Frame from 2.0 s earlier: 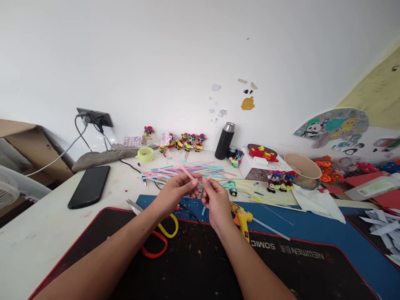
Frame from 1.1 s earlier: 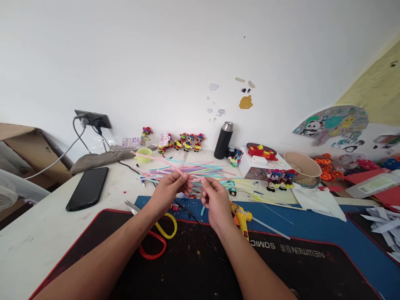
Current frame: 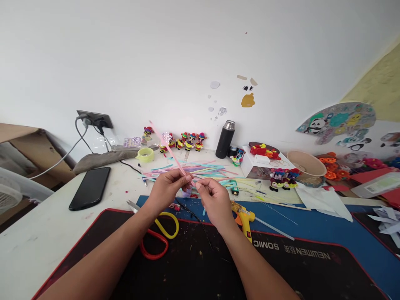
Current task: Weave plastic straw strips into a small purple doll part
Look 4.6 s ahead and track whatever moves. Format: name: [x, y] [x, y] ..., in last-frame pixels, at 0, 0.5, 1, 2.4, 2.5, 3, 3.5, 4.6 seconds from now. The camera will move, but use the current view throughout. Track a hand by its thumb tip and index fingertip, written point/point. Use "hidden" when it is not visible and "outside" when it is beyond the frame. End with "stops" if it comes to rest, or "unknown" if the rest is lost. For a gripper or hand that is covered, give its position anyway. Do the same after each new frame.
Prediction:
pink pipe cleaner strip: [174, 156] [176, 164] [174, 168] [150, 168] [150, 166] [155, 167] [168, 137] [167, 166]
left hand: [194, 176]/[191, 182] [194, 178]/[191, 181] [198, 181]/[193, 188] [195, 181]/[193, 183] [195, 181]/[193, 185] [198, 184]/[194, 190] [195, 182]/[190, 186] [198, 184]/[193, 189]

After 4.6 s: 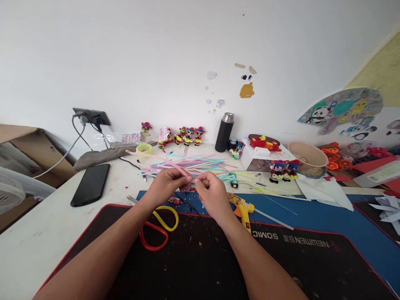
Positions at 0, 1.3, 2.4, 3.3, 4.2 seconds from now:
pink pipe cleaner strip: [164, 161] [172, 148] [163, 159] [168, 159] [166, 154]

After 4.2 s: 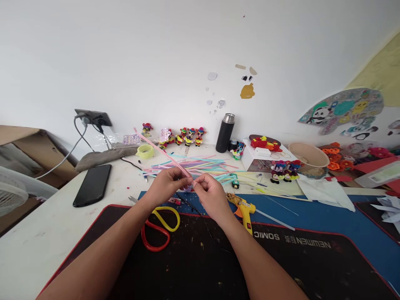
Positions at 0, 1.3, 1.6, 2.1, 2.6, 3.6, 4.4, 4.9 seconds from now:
pink pipe cleaner strip: [168, 155] [167, 147] [156, 157] [150, 167] [152, 167] [150, 170] [148, 171] [176, 164]

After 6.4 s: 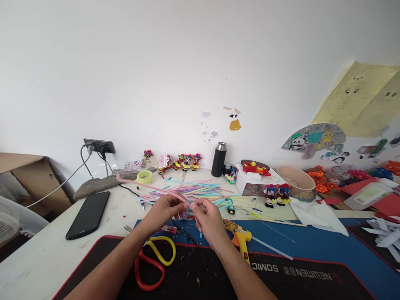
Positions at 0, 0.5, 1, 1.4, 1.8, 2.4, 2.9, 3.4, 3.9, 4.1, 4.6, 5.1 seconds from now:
pink pipe cleaner strip: [157, 189] [175, 190] [167, 183] [150, 198] [153, 198] [156, 191] [148, 200] [169, 188] [169, 176] [174, 186] [154, 198] [168, 183]
right hand: [191, 202]/[193, 208] [187, 212]/[190, 217] [187, 205]/[189, 211] [190, 200]/[192, 207] [192, 200]/[195, 207] [187, 212]/[190, 216] [191, 201]/[194, 207] [188, 211]/[190, 216] [186, 205]/[190, 211] [188, 203]/[191, 209] [192, 200]/[195, 206] [188, 208]/[191, 214]

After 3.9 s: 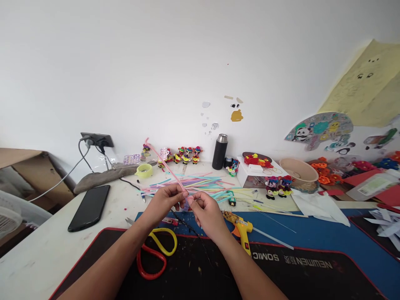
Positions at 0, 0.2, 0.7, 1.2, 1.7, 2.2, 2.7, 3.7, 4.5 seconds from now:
pink pipe cleaner strip: [168, 169] [174, 179] [154, 191] [168, 175] [167, 174] [153, 191] [152, 190] [178, 169] [167, 180]
right hand: [187, 197]/[191, 203] [189, 195]/[192, 202] [193, 192]/[195, 199] [188, 201]/[191, 207] [187, 197]/[189, 205] [193, 192]/[194, 198] [190, 197]/[194, 203] [188, 199]/[189, 204] [191, 196]/[193, 202]

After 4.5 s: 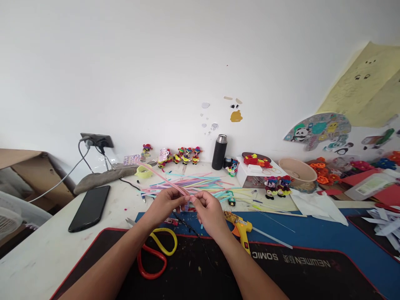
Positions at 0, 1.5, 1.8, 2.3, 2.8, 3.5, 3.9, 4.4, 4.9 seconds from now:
pink pipe cleaner strip: [167, 181] [168, 178] [164, 181] [158, 186] [161, 181] [166, 185] [163, 186] [166, 181] [184, 176]
left hand: [192, 198]/[188, 201] [187, 203]/[184, 207] [188, 207]/[185, 209] [194, 199]/[189, 202] [189, 199]/[186, 205] [192, 198]/[189, 199] [195, 202]/[191, 202] [191, 199]/[188, 202] [189, 206]/[184, 209]
right hand: [191, 197]/[193, 203] [186, 204]/[188, 210] [185, 205]/[188, 210] [190, 194]/[193, 202] [188, 203]/[191, 209] [190, 195]/[192, 202] [191, 194]/[194, 201] [189, 199]/[192, 205] [186, 207]/[187, 212]

